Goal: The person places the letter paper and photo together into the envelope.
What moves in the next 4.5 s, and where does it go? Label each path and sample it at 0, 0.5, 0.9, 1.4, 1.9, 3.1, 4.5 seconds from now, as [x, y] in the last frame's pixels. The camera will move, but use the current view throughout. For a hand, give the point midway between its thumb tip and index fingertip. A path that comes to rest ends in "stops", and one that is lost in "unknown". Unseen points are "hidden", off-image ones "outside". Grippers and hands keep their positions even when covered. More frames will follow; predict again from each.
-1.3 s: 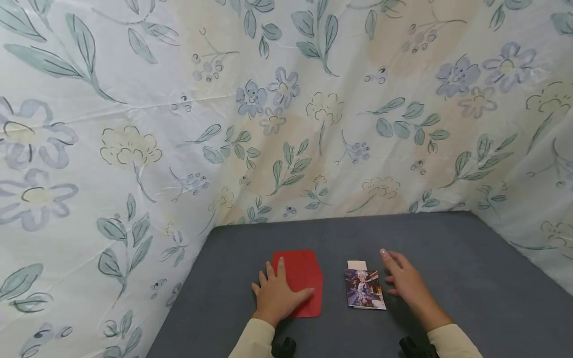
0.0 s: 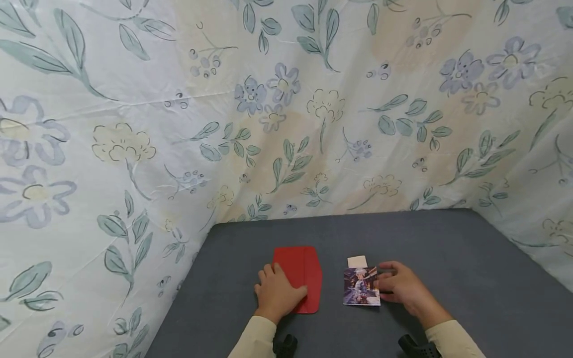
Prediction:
purple character photo: [362, 285] [361, 281] [359, 280] [351, 280] [343, 281] [325, 290] [318, 293]
right hand: [380, 274] [377, 272] [375, 271] [367, 272] [358, 274] [341, 283] [333, 288]

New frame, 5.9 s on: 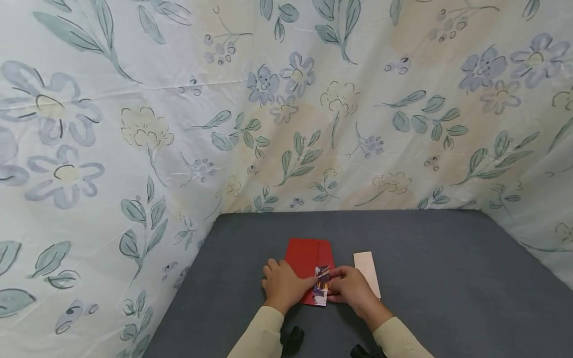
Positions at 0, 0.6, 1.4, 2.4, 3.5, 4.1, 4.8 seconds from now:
right hand: [331, 281] [328, 277] [321, 279] [326, 273] [355, 257] [374, 250] [379, 253]

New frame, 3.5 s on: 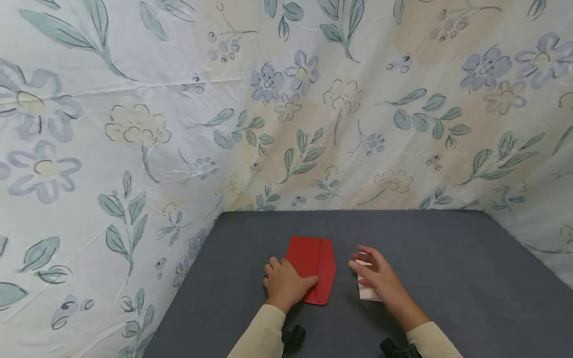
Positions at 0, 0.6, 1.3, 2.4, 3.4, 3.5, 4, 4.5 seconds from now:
folded pale pink letter paper: [366, 281] [366, 281] [371, 271] [372, 269] [374, 264] [373, 262] [366, 260] [357, 263]
right hand: [357, 254] [375, 248] [380, 251] [381, 266] [383, 262] [383, 263] [376, 260] [366, 263]

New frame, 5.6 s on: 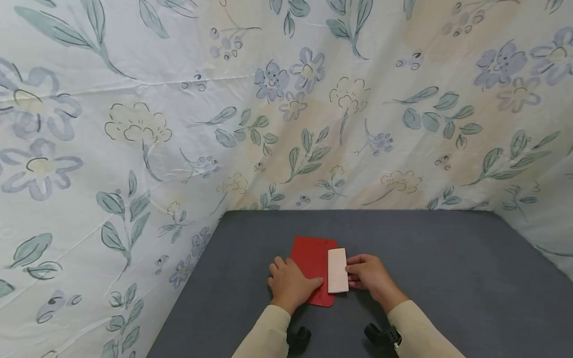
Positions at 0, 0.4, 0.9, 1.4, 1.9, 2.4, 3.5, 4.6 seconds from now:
folded pale pink letter paper: [338, 271] [333, 269] [330, 267] [327, 265] [328, 262] [327, 261] [325, 260] hidden
right hand: [348, 267] [344, 264] [341, 263] [337, 260] [338, 257] [335, 255] [329, 254] [325, 252]

